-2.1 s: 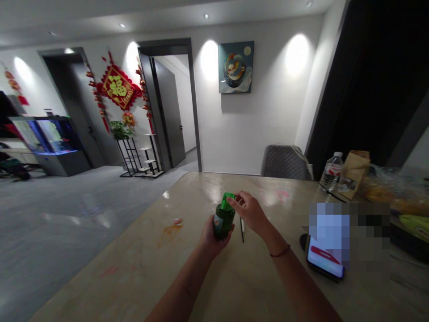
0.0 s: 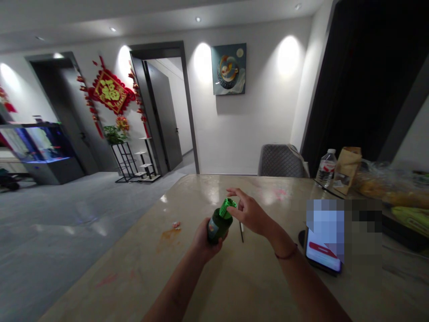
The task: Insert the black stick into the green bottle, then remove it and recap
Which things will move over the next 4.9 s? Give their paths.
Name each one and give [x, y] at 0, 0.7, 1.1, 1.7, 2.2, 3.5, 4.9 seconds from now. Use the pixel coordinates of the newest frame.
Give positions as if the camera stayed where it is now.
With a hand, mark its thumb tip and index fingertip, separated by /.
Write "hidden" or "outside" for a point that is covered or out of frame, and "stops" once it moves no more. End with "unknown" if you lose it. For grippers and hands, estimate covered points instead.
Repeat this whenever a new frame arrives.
green glass bottle: [219, 227] [220, 228] [219, 228] [217, 226] [218, 227] [223, 219] [222, 222]
shiny green bottle cap: [228, 207] [232, 211] [231, 210] [253, 208] [257, 211] stops
short white stick: [242, 227] [242, 227] [242, 227] [242, 227] [242, 227] hidden [239, 209]
left hand: [216, 219]/[223, 220] [217, 221]/[222, 225] [216, 221]/[222, 225] [213, 219]/[219, 223] [214, 220]/[220, 224] [210, 214]/[215, 211] [224, 233]/[217, 220]
right hand: [228, 208]/[226, 192] [227, 209]/[227, 197] [228, 210]/[225, 200] [250, 205]/[260, 199] [259, 215]/[259, 209] [220, 221]/[225, 205] [245, 214]/[245, 216]

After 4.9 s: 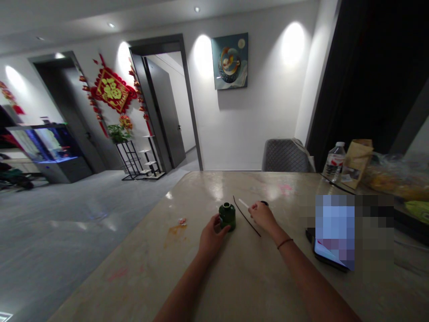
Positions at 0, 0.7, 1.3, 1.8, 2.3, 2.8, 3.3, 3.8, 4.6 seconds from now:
thin black stick: [245, 217] [245, 217] [245, 217] [245, 217] [243, 214] [245, 209] [252, 180] [237, 186] [233, 189]
short white stick: [245, 205] [231, 200] hidden hidden hidden hidden hidden hidden hidden
left hand: [230, 229]/[223, 215] [229, 228]/[224, 216] [229, 228]/[224, 216] [228, 229]/[223, 215] [232, 228]/[221, 211] [234, 230]/[226, 214] [235, 231]/[228, 216] [235, 231]/[228, 215] [221, 229]/[223, 214]
right hand: [250, 209]/[250, 212] [234, 191]/[233, 196] [225, 203]/[221, 199] [243, 197]/[240, 199] [242, 214]/[243, 215] [244, 206]/[243, 210] [251, 179]/[249, 177] [235, 196]/[232, 195] [236, 224]/[228, 205]

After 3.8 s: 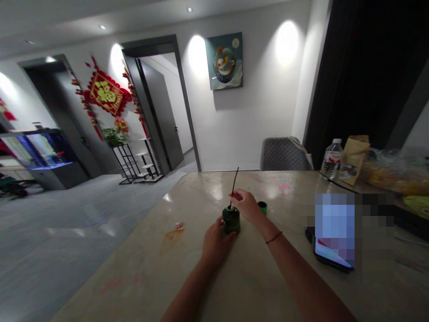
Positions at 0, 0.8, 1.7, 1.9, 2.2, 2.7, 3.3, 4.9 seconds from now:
green glass bottle: [231, 220] [231, 221] [227, 204] [227, 200] stops
thin black stick: [233, 188] [230, 190] [231, 180] [232, 178] [231, 175] [232, 175] [231, 174] [226, 180]
left hand: [233, 235]/[226, 218] [218, 233]/[220, 216] [200, 224]/[205, 222] [205, 226]/[210, 225] [204, 226]/[210, 226] stops
right hand: [231, 198]/[228, 197] [234, 227]/[224, 208] [226, 216]/[229, 201] [225, 212]/[229, 198] [225, 208]/[228, 196] [227, 207]/[231, 193] [225, 206]/[230, 194] [222, 209]/[230, 192]

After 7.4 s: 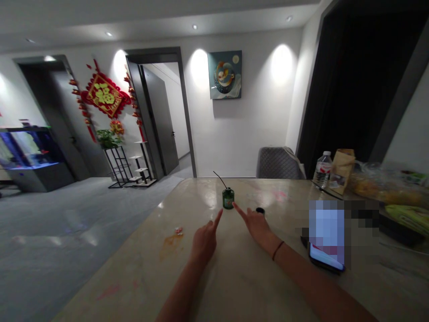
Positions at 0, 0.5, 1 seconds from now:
left hand: [211, 232]/[219, 212] [211, 226]/[211, 232] [211, 229]/[211, 238]
right hand: [250, 218]/[234, 205] [239, 201]/[237, 201] [227, 190]/[228, 191]

